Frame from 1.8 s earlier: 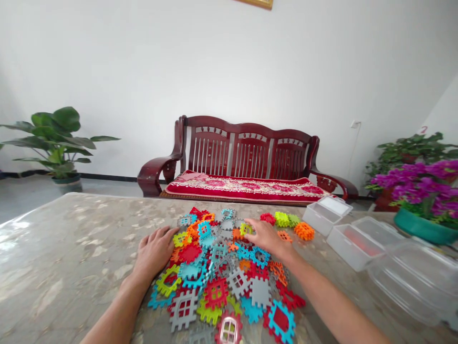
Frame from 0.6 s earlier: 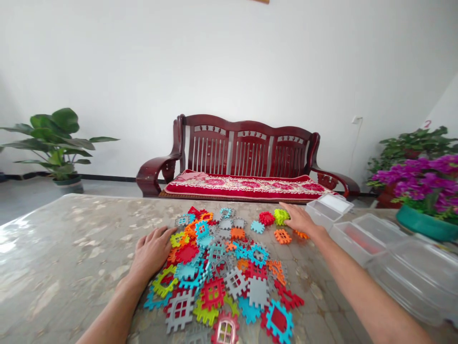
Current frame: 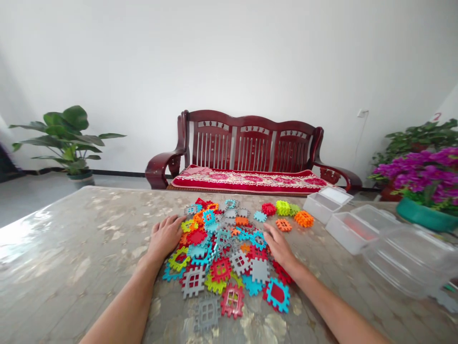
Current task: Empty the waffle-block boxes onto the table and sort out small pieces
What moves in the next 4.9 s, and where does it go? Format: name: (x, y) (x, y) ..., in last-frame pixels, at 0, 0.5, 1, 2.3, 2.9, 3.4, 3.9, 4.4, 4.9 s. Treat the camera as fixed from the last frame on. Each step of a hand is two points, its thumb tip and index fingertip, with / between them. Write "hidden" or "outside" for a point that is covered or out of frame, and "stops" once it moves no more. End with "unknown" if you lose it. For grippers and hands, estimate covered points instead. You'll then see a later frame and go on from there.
pile of colorful waffle blocks: (223, 253) (223, 253) (221, 254) (224, 246) (218, 246) (218, 243) stops
left hand: (179, 226)/(185, 217) (179, 228)/(186, 218) (181, 225)/(185, 219) (221, 255)/(224, 238) (177, 222)/(181, 217) (182, 225)/(183, 218) stops
right hand: (263, 232)/(261, 224) (269, 225)/(261, 223) (267, 224)/(258, 224) (255, 231)/(252, 222) (251, 223)/(247, 218) (252, 222)/(247, 223) (262, 222)/(257, 218) (279, 224)/(279, 214) (281, 223)/(283, 216)

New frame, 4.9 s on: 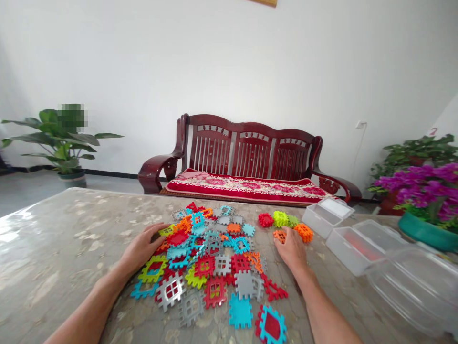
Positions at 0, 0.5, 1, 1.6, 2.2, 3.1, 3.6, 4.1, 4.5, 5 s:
small orange waffle block: (234, 228) (234, 228) (234, 228) (235, 231) (256, 231) (256, 239) (257, 238) (281, 234) stops
right hand: (278, 237)/(281, 229) (247, 233)/(244, 225) (234, 233)/(235, 226) (237, 224)/(236, 229) (261, 234)/(255, 230) (255, 245)/(258, 230) (258, 240)/(261, 224) (281, 236)/(287, 224) stops

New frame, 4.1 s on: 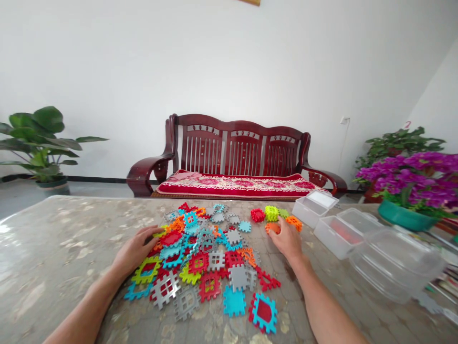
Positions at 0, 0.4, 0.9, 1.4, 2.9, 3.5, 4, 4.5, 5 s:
small solid lime green waffle block: hidden hidden hidden hidden hidden hidden (195, 262) (221, 258) (221, 258)
left hand: (161, 236)/(163, 230) (161, 236)/(163, 231) (160, 236)/(163, 231) (160, 236)/(164, 231) (160, 237)/(164, 231) (158, 233)/(165, 224) (169, 231)/(177, 225) (178, 233)/(186, 227) (167, 231)/(172, 225)
right hand: (272, 229)/(278, 217) (271, 229)/(275, 217) (272, 228)/(278, 218) (271, 227)/(273, 218) (233, 298)/(220, 249) (222, 267)/(208, 252) (202, 269)/(193, 266) (240, 233)/(234, 229) (225, 272)/(220, 251)

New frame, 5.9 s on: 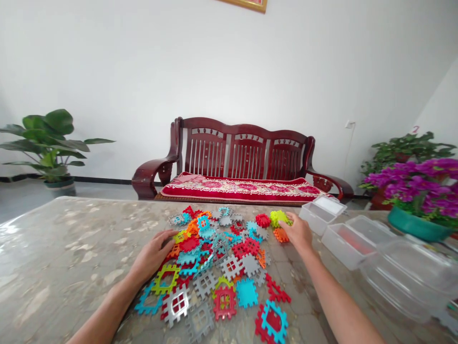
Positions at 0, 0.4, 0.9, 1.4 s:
right hand: (281, 220)/(286, 213) (280, 216)/(283, 211) (258, 234)/(253, 231) (260, 252)/(255, 242)

